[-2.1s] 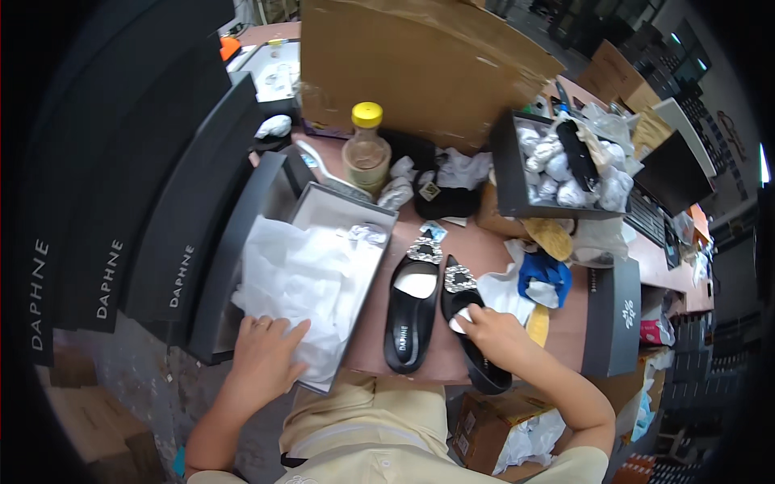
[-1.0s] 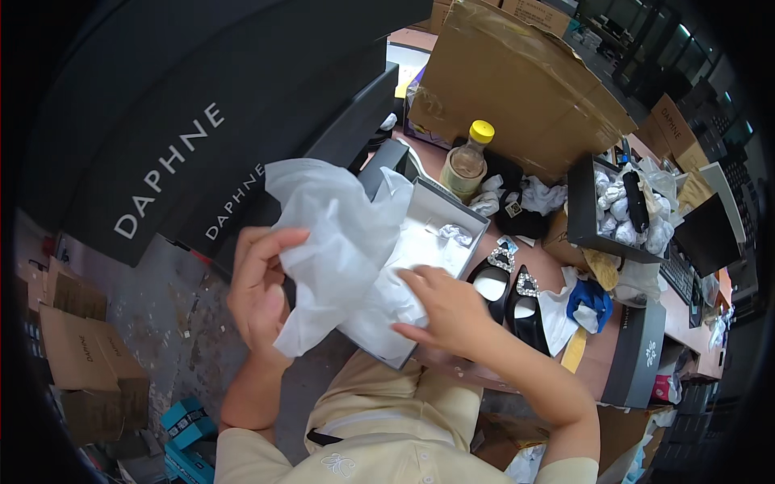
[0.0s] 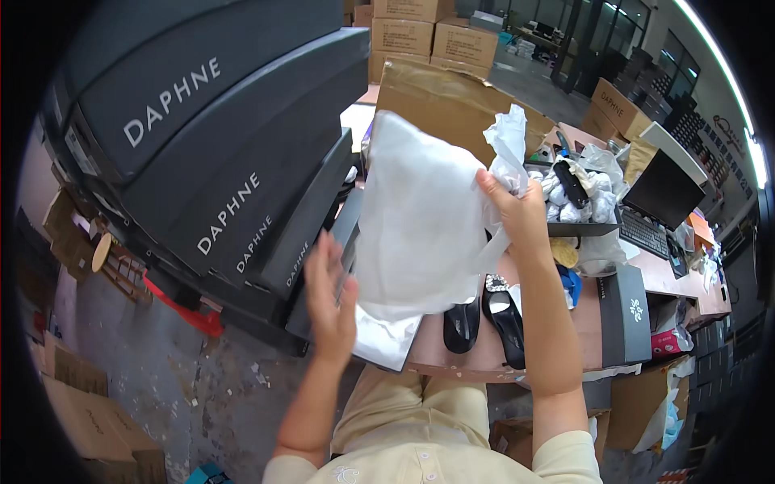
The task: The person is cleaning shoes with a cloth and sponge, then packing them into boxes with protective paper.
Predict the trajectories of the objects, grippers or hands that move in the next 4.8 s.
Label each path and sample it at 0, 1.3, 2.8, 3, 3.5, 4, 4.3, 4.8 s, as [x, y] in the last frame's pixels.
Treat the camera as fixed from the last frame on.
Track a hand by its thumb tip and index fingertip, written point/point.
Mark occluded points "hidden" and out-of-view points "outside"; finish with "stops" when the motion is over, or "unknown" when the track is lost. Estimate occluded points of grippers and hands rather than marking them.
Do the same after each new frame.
black high-heeled shoe with jeweled buckle: [461, 324] [461, 324] [461, 324] [461, 324] [461, 324] [461, 289] [456, 299] [464, 332]
white fabric dust bag: [418, 218] [406, 230] [424, 244] [451, 243] [368, 289] [377, 290] stops
small crumpled white tissue paper: [507, 157] [491, 209] [422, 310] [457, 310] [538, 197] [543, 189] [546, 192] [552, 211]
left hand: [339, 274]/[323, 243] [416, 239]/[412, 232] [408, 300]/[430, 285] [443, 300]/[473, 289] [374, 309]/[370, 306] [469, 338]/[456, 301] [463, 331]/[452, 288] [452, 349]/[474, 340]
right hand: [482, 174]/[478, 184] [470, 230]/[478, 224] [430, 343]/[430, 289] [464, 316]/[458, 287] [529, 192]/[543, 194] [527, 198]/[537, 198] [533, 203]/[539, 188] [520, 359]/[541, 321]

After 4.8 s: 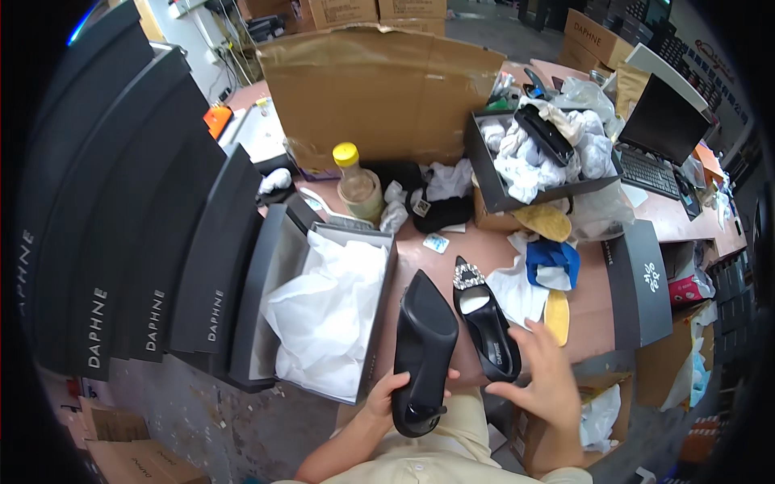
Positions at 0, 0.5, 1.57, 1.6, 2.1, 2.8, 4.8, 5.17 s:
black high-heeled shoe with jeweled buckle: [424, 351] [429, 356] [420, 362] [421, 359] [442, 342] [540, 314] [406, 365] [410, 371]
black high-heeled shoe with jeweled buckle: [484, 321] [502, 321] [501, 315] [500, 313] [526, 310] stops
yellow and white insole-shaped sponge: [557, 315] [557, 315] [557, 315] [557, 315] [552, 302] [617, 346] [369, 203] [419, 176]
clear bottle with yellow cap: [356, 181] [356, 181] [356, 181] [356, 181] [356, 181] [356, 181] [355, 176] [402, 116]
left hand: [408, 376]/[442, 355] [400, 400]/[443, 378] [384, 407]/[434, 388] [385, 405]/[433, 386] [425, 367]/[454, 347] [533, 336]/[544, 318] [386, 382]/[443, 370] [387, 382]/[443, 381]
right hand: [496, 379]/[521, 328] [542, 366]/[509, 354] [519, 375]/[524, 348] [514, 372]/[524, 344] [550, 311]/[555, 299] [629, 357]/[622, 336] [355, 148]/[371, 136] [469, 103]/[477, 107]

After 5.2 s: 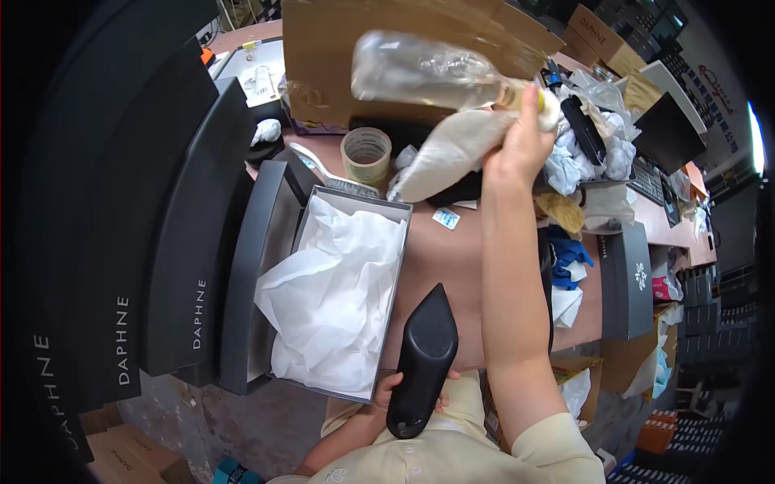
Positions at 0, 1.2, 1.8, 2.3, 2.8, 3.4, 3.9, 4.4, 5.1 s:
black high-heeled shoe with jeweled buckle: [423, 361] [418, 373] [409, 374] [411, 375] [409, 369] [408, 380] [415, 381] [421, 375] [422, 373]
yellow and white insole-shaped sponge: [458, 148] [442, 164] [446, 351] [449, 310] [447, 383] [433, 346] [438, 317] [448, 378] [459, 376]
clear bottle with yellow cap: [442, 75] [370, 143] stops
left hand: [397, 373]/[450, 367] [392, 379]/[431, 393] [391, 381]/[420, 384] [391, 379]/[423, 384] [382, 375]/[418, 387] [393, 377]/[424, 384] [397, 375]/[429, 385] stops
right hand: [532, 81]/[532, 87] [418, 166]/[414, 158] [443, 348]/[441, 342] [442, 332]/[439, 328] [443, 379]/[439, 373] [433, 346]/[432, 342] [438, 334]/[435, 325] [446, 389]/[443, 384] [453, 377]/[457, 371]

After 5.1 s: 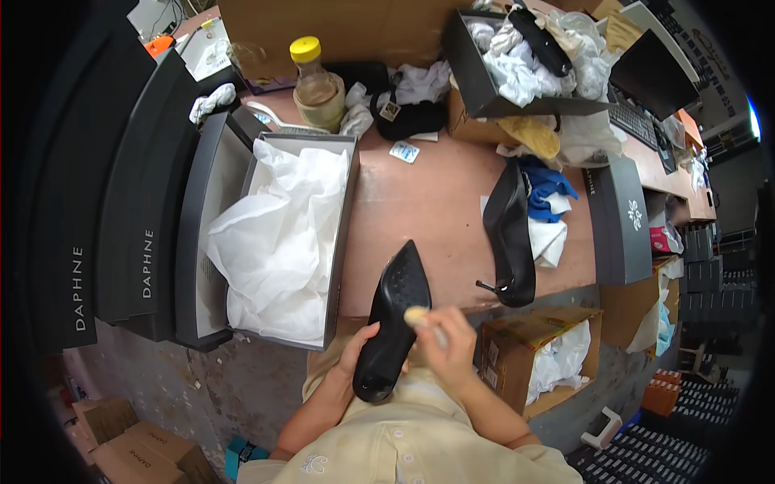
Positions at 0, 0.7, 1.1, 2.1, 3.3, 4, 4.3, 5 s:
black high-heeled shoe with jeweled buckle: [392, 322] [391, 325] [393, 323] [397, 318] [293, 240] stops
black high-heeled shoe with jeweled buckle: [509, 234] [509, 234] [509, 234] [509, 234] [433, 318] [389, 325] [390, 322] [387, 328]
yellow and white insole-shaped sponge: [424, 321] [431, 321] [431, 319] [401, 349] [409, 400] [422, 262] [417, 283] [411, 259]
left hand: [373, 325]/[407, 336] [374, 323]/[411, 334] [377, 324]/[412, 335] [375, 319]/[407, 326] [408, 352]/[421, 324] [375, 367]/[398, 340] [376, 369]/[398, 342] [370, 366]/[397, 334]
right hand: [421, 324]/[425, 317] [429, 321]/[434, 314] [431, 322]/[434, 315] [406, 357]/[404, 346] [419, 400]/[413, 388] [410, 274]/[408, 269] [417, 291]/[418, 284] [405, 262]/[406, 257]

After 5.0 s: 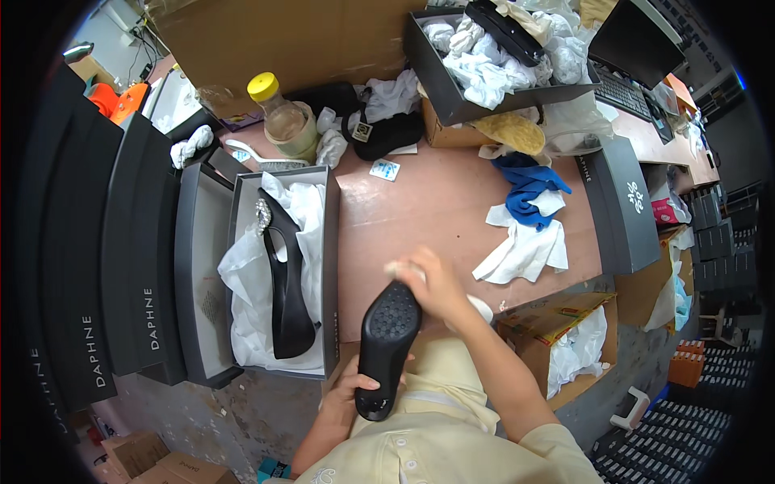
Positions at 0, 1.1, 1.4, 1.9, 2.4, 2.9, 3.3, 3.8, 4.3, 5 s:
black high-heeled shoe with jeweled buckle: [286, 276] [286, 276] [286, 276] [288, 273] [355, 313] [412, 289] [393, 299] stops
black high-heeled shoe with jeweled buckle: [387, 348] [408, 327] [434, 277] [465, 262] [498, 260] [467, 268] stops
yellow and white insole-shaped sponge: [409, 273] [579, 188] [581, 220] stops
large translucent white tissue sheet: [391, 96] [391, 96] [391, 96] [391, 96] [391, 96] [391, 96] [388, 97] [300, 198] [272, 320] [311, 348]
crumpled white tissue sheet: hidden hidden hidden hidden hidden hidden hidden [335, 171] [560, 208] [529, 283]
left hand: [375, 386]/[401, 351] [403, 341]/[425, 336] [444, 295]/[433, 268] [301, 346]/[278, 331] [331, 383]/[318, 375] [400, 328]/[391, 319] [407, 338]/[401, 321] [349, 250]/[326, 206] [217, 277]/[259, 274] [233, 298]/[214, 281]
right hand: [399, 282]/[400, 276] [568, 197]/[580, 189] [475, 343]/[489, 269] [479, 314]/[493, 311] [480, 303]/[498, 283] [503, 272]/[505, 259] [389, 111]/[380, 87] [391, 233]/[378, 192] [564, 206]/[584, 176] [417, 342]/[420, 341]

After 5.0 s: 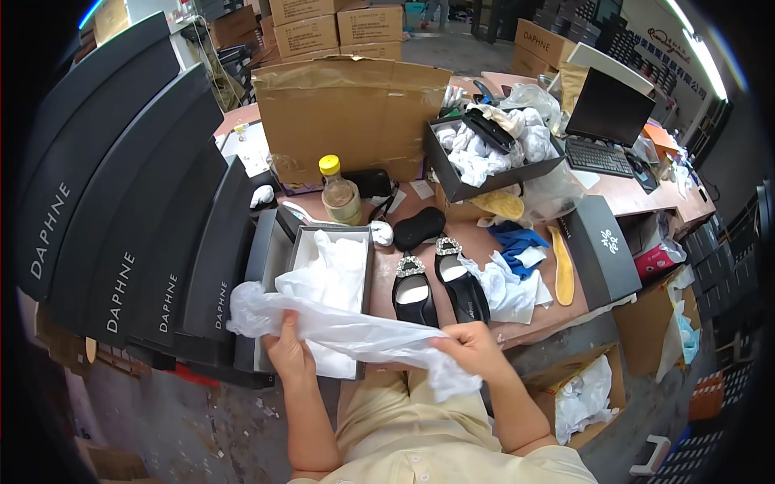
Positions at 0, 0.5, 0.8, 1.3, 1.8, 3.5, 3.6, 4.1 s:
black high-heeled shoe with jeweled buckle: [414, 298] [414, 298] [414, 298] [414, 298] [414, 298] [393, 378] [393, 379] [394, 404]
large translucent white tissue sheet: [354, 336] [381, 339] [374, 349] [329, 338] [344, 332] [370, 307] [375, 304] [381, 311]
left hand: [290, 307]/[273, 296] [287, 308]/[284, 300] [288, 305]/[283, 300] [280, 324]/[296, 308] [309, 353]/[315, 343] [377, 359]/[412, 348] [381, 358]/[416, 350] [403, 352]/[417, 336]
right hand: [430, 344]/[433, 348] [478, 340]/[475, 346] [461, 350]/[462, 341] [403, 374]/[391, 346] [467, 331]/[462, 308] [414, 276]/[406, 243] [416, 275]/[415, 259] [425, 377]/[411, 356]

